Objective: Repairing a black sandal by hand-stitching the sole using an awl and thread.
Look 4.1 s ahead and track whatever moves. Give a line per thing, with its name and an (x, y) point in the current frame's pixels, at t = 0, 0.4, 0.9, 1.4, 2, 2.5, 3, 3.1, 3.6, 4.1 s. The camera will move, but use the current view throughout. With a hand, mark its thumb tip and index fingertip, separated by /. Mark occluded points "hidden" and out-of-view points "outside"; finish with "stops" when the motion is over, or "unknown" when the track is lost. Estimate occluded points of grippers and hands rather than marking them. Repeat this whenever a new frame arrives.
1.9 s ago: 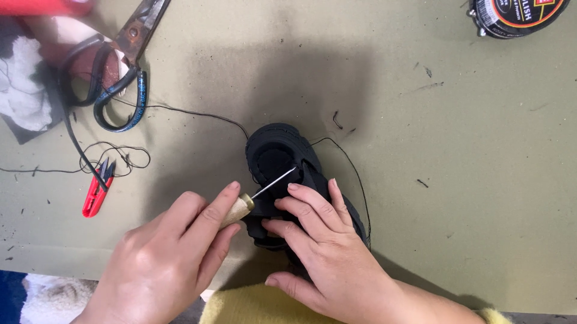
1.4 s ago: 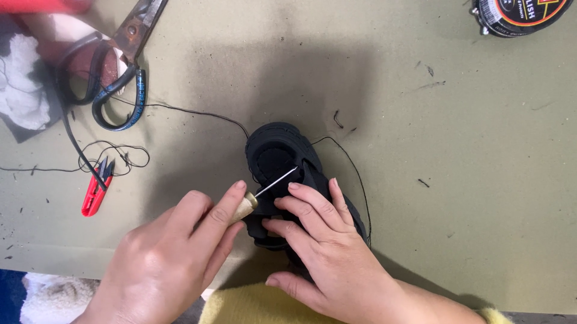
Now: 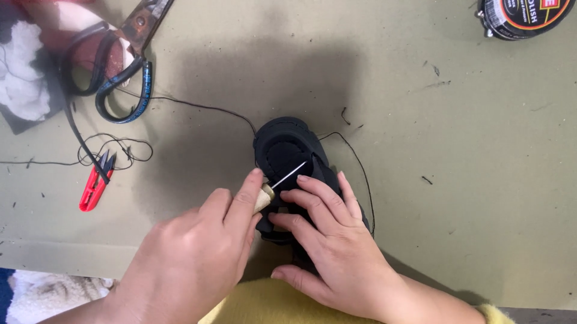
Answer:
black sandal: (296, 180) (300, 174) (306, 171) (305, 189) (309, 182) (308, 179) (311, 179) (311, 179) (317, 179) (319, 177)
wooden-handled awl: (266, 193) (268, 188) (269, 186) (261, 176) (266, 175) (270, 174) (278, 177) (275, 178) (282, 180) (282, 181)
left hand: (256, 218)/(254, 175) (260, 208)/(246, 185) (259, 204)/(248, 175) (245, 198)/(260, 161) (260, 193)/(256, 160) (265, 191)/(258, 159) (278, 192)/(265, 157) (273, 195)/(262, 167) (281, 197)/(258, 186) (283, 198)/(260, 191)
right hand: (269, 272)/(272, 220) (274, 260)/(279, 220) (313, 234)/(301, 222) (316, 231)/(333, 182) (337, 212)/(331, 181) (339, 208)/(330, 182) (341, 209)/(331, 181) (342, 207)/(331, 180) (346, 206)/(337, 179) (344, 204)/(336, 179)

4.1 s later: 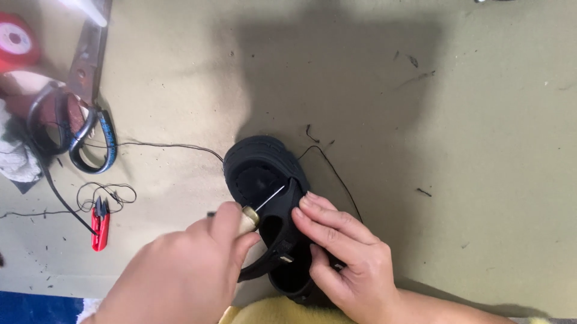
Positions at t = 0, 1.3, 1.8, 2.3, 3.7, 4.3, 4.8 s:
black sandal: (281, 214) (266, 227) (286, 271) (288, 312) (308, 275) (319, 252) (319, 252)
wooden-handled awl: (250, 217) (215, 220) (228, 260) (233, 293) (253, 257) (268, 242) (268, 240)
left hand: (251, 237)/(226, 232) (214, 232)/(225, 212) (230, 281)/(232, 247) (225, 296)/(207, 310) (249, 259)/(232, 289) (263, 243)/(242, 274) (264, 253)/(238, 259)
right hand: (316, 238)/(298, 217) (286, 315)/(268, 275) (300, 315)/(274, 216) outside/(274, 263) (322, 257)/(281, 257) (330, 233)/(288, 252) (332, 232)/(290, 247)

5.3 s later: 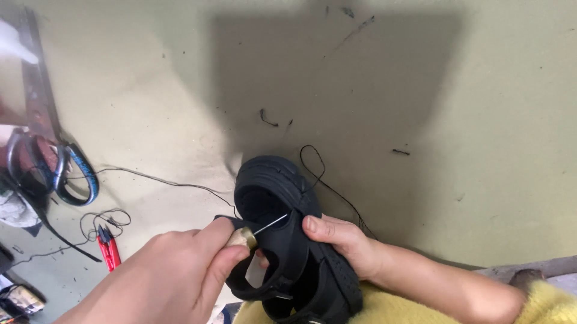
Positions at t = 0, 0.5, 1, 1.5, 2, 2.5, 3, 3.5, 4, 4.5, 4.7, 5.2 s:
black sandal: (296, 243) (296, 241) (292, 251) (294, 254) (293, 251) (298, 247) (297, 245) (281, 263) (262, 285) (262, 296) stops
wooden-handled awl: (244, 238) (243, 237) (238, 264) (239, 257) (234, 238) (254, 236) (265, 223) (235, 235) (213, 255) (210, 266) stops
black stitching thread: (320, 167) (320, 167) (320, 167) (320, 167) (320, 167) (320, 167) (320, 167) (300, 175) (277, 174) (275, 187) (269, 193) (274, 192)
left hand: (239, 251)/(216, 264) (238, 255)/(218, 254) (221, 268)/(243, 288) (239, 279)/(223, 249) (232, 256)/(203, 242) (252, 256)/(225, 256) (262, 239)/(240, 241) (231, 248)/(233, 243) (209, 263)/(215, 261) (204, 278)/(214, 267) stops
right hand: (303, 224)/(269, 249) (310, 222)/(272, 239) (311, 238)/(278, 222) (312, 237)/(280, 223) (306, 227)/(274, 233) (309, 211)/(273, 240) (307, 215)/(277, 228) (268, 232)/(266, 185) (254, 230)/(258, 216) (259, 248)/(260, 230) (245, 252)/(247, 237) (257, 240)/(254, 237)

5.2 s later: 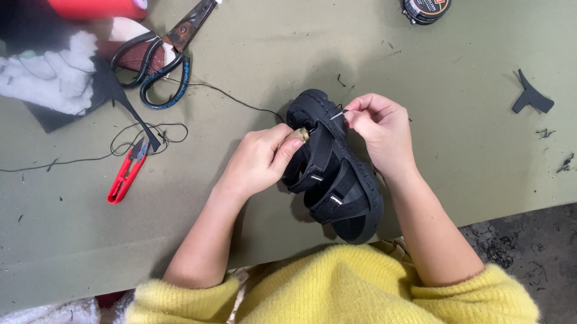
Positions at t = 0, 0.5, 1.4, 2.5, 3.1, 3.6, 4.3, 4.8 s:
black stitching thread: (344, 110) (353, 109) (346, 114) (347, 112) (352, 111) (361, 122) (350, 106) (346, 106)
left hand: (298, 139)/(292, 148) (300, 142)/(291, 149) (296, 139)/(284, 151) (298, 140)/(281, 152) (297, 141)/(283, 152) (300, 143)/(283, 153) (303, 143)/(298, 149) (302, 145)/(294, 151)
right hand: (346, 115)/(345, 112) (369, 106)/(363, 102) (347, 89)/(346, 96) (350, 107)/(349, 115) (362, 104)/(361, 110) (431, 47)/(422, 46) (358, 105)/(356, 107) (352, 105)/(351, 97)

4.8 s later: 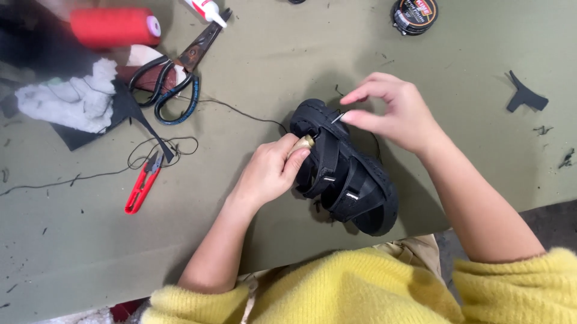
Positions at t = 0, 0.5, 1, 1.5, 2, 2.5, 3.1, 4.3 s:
black stitching thread: (343, 112) (349, 110) (344, 110) (346, 112) (356, 127) (348, 109) (345, 110) (362, 126)
left hand: (304, 150)/(298, 157) (307, 150)/(299, 157) (304, 150)/(290, 160) (306, 150)/(291, 159) (303, 150)/(286, 161) (304, 151)/(288, 160) (304, 150)/(290, 159) (306, 150)/(293, 161)
right hand: (349, 111)/(348, 104) (355, 103)/(358, 112) (348, 108)/(346, 107) (353, 111)/(355, 112) (384, 74)/(366, 77) (359, 102)/(359, 103) (346, 105)/(352, 108) (358, 102)/(350, 100)

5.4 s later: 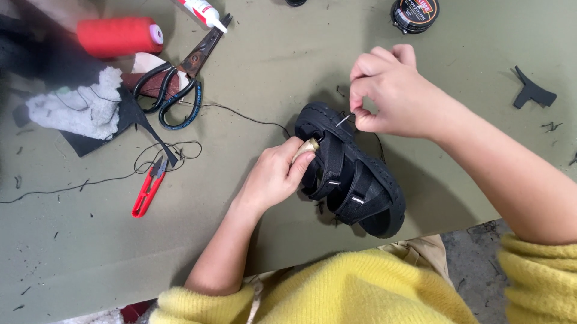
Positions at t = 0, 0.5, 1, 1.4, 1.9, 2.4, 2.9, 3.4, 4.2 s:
black stitching thread: (353, 113) (364, 127) (352, 112) (354, 117) (362, 126) (353, 107) (346, 120) (361, 125) (345, 115)
right hand: (360, 111)/(361, 113) (398, 69)/(395, 67) (361, 111)/(356, 114) (365, 106)/(362, 112) (358, 106)/(348, 104) (362, 103)/(361, 109) (349, 108)/(353, 115) (354, 92)/(351, 98) (348, 122)/(345, 114)

